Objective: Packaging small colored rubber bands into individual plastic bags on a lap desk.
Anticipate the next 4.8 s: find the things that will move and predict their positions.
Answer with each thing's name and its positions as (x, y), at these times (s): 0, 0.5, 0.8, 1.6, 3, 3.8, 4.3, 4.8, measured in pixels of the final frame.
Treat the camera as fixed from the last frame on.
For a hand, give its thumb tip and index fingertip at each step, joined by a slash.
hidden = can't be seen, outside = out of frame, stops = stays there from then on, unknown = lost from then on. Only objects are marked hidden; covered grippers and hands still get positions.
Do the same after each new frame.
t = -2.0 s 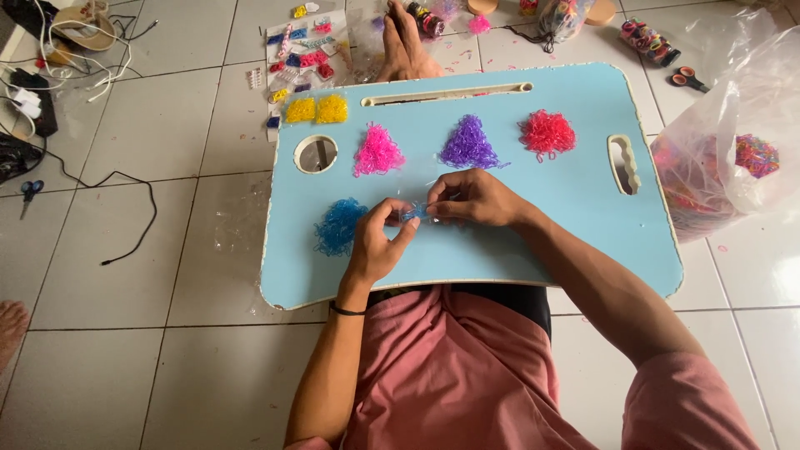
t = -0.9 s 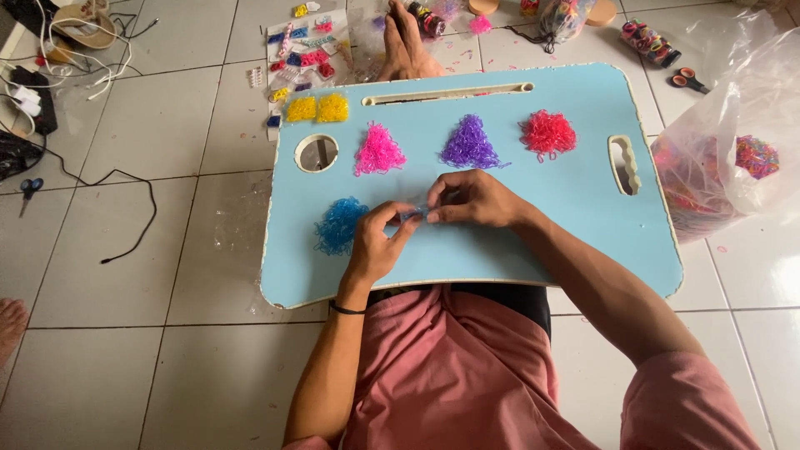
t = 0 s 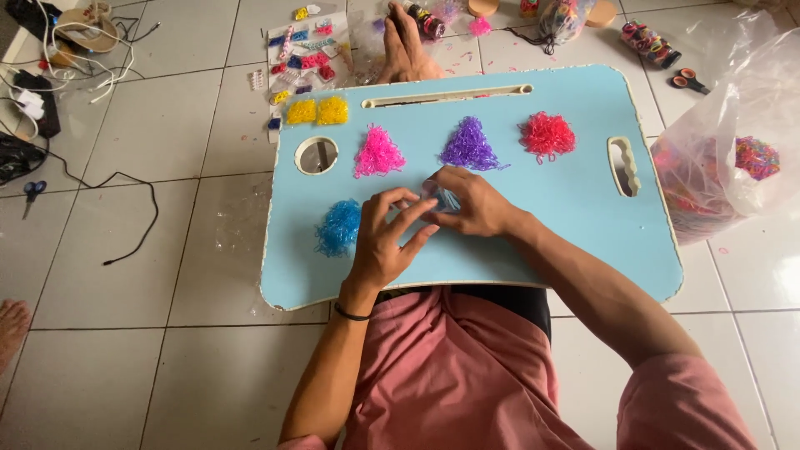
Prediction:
left hand: (437, 227)/(435, 199) (439, 223)/(438, 220) (436, 224)/(438, 221) (407, 221)/(408, 195) (335, 211)/(339, 197) (428, 197)/(425, 193) (435, 200)/(438, 196) (436, 199)/(446, 192)
right hand: (428, 217)/(428, 193) (424, 226)/(425, 191) (425, 230)/(428, 203) (429, 230)/(427, 210) (425, 224)/(428, 203) (424, 223)/(430, 202) stops

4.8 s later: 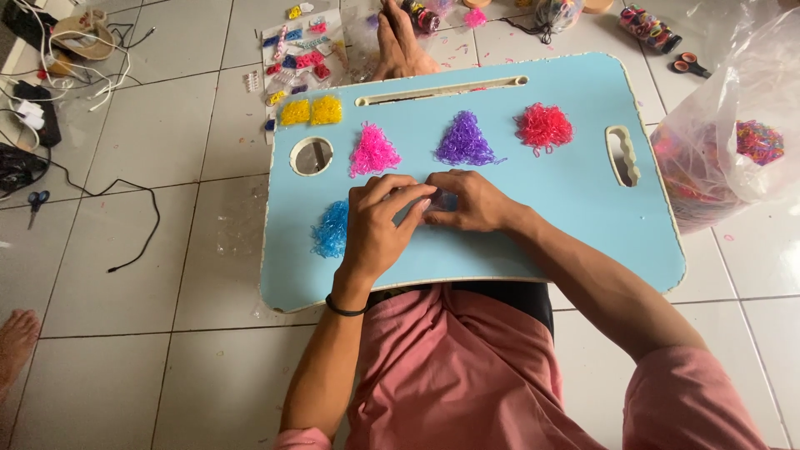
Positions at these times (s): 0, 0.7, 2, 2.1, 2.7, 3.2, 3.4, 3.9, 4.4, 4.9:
pinch of blue rubber bands: hidden hidden hidden hidden hidden hidden (333, 216) (395, 198) hidden hidden
left hand: (426, 198)/(435, 191) (336, 225)/(335, 225) (422, 228)/(417, 223) (422, 228)/(417, 225) (396, 188)/(399, 178) (342, 219)/(338, 221) (333, 213)/(336, 213) (401, 198)/(403, 196) (434, 195)/(430, 196) (413, 188)/(407, 183)

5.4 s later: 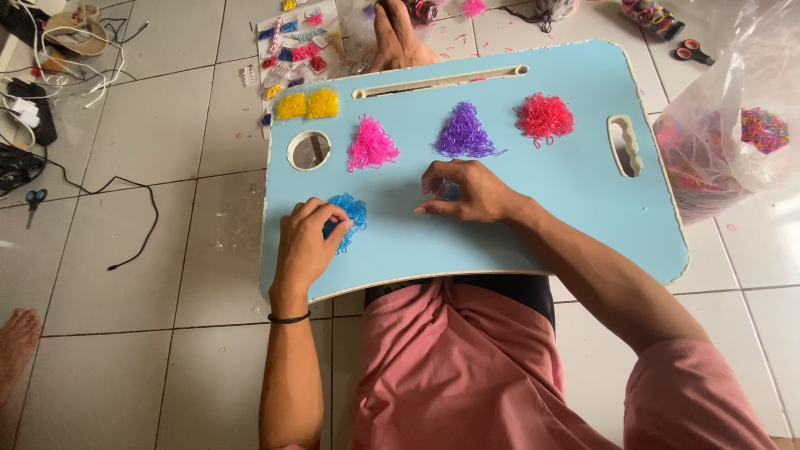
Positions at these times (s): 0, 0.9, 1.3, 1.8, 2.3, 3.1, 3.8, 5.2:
small clear plastic bag: (445, 190) (442, 194) (444, 187) (460, 169) (430, 159) (436, 169) (453, 155) (473, 216)
left hand: (351, 223)/(344, 224) (430, 189)/(429, 185) (418, 171)/(417, 166) (459, 198)/(447, 178) (419, 169)/(417, 172) (424, 175)/(426, 174) (414, 171)/(413, 163) (342, 220)/(341, 213)
right hand: (421, 213)/(425, 190) (422, 213)/(429, 191) (422, 212)/(428, 192) (464, 143)/(443, 156) (432, 174)/(433, 175) (429, 156)/(412, 150) (458, 133)/(447, 140) (447, 215)/(457, 209)

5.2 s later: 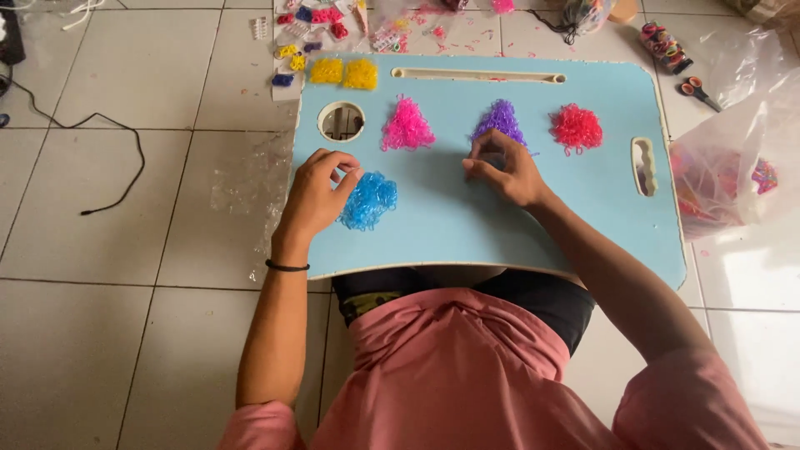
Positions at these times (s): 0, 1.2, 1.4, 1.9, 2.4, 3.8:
small clear plastic bag: (488, 167) (458, 185) (456, 186) (447, 182) (455, 185) (455, 185)
left hand: (358, 173)/(356, 166) (327, 188)/(330, 186) (329, 184)/(332, 181) (427, 171)/(428, 168) (449, 178)/(438, 178) (442, 175)/(450, 170)
right hand: (462, 167)/(471, 162) (434, 193)/(443, 179) (432, 194)/(443, 179) (430, 198)/(443, 177) (433, 200)/(447, 174) (429, 200)/(450, 175)

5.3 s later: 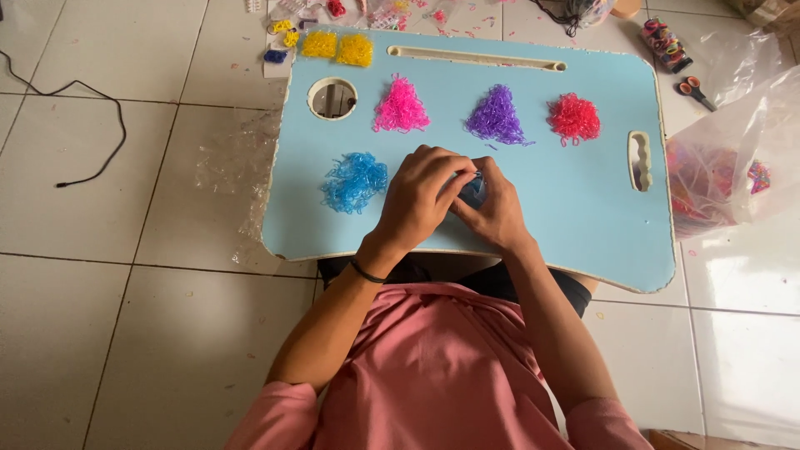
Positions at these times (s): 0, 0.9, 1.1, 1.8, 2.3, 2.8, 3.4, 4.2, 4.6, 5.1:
left hand: (472, 174)/(476, 168) (404, 186)/(401, 185) (409, 181)/(400, 186) (422, 162)/(425, 158) (384, 187)/(377, 180) (383, 170)/(382, 171) (410, 162)/(411, 162) (470, 180)/(472, 175) (490, 179)/(492, 171) (455, 193)/(450, 182)

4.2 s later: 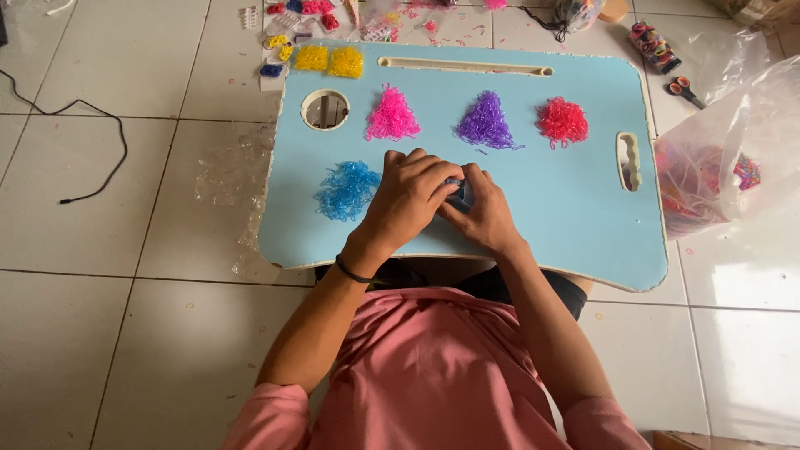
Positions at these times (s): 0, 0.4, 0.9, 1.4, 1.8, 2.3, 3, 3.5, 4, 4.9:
small clear plastic bag: (458, 193) (465, 196) (453, 181) (437, 177) (441, 178) (439, 183) (437, 185) (436, 184) (435, 182) (452, 189)
left hand: (459, 184)/(461, 178) (476, 181)/(479, 174) (446, 197)/(441, 186) (433, 199)/(429, 197) (435, 199)/(431, 199) (430, 197)/(427, 190) (438, 210)/(429, 191) (429, 204)/(422, 196) (431, 203)/(421, 199) (449, 216)/(428, 180)
right hand: (437, 203)/(453, 179) (441, 201)/(459, 186) (448, 198)/(447, 179) (446, 202)/(446, 203) (448, 201)/(447, 202) (448, 203)/(447, 203) (446, 202)/(449, 202) (445, 202)/(446, 199) (445, 205)/(446, 202) (423, 189)/(447, 158)

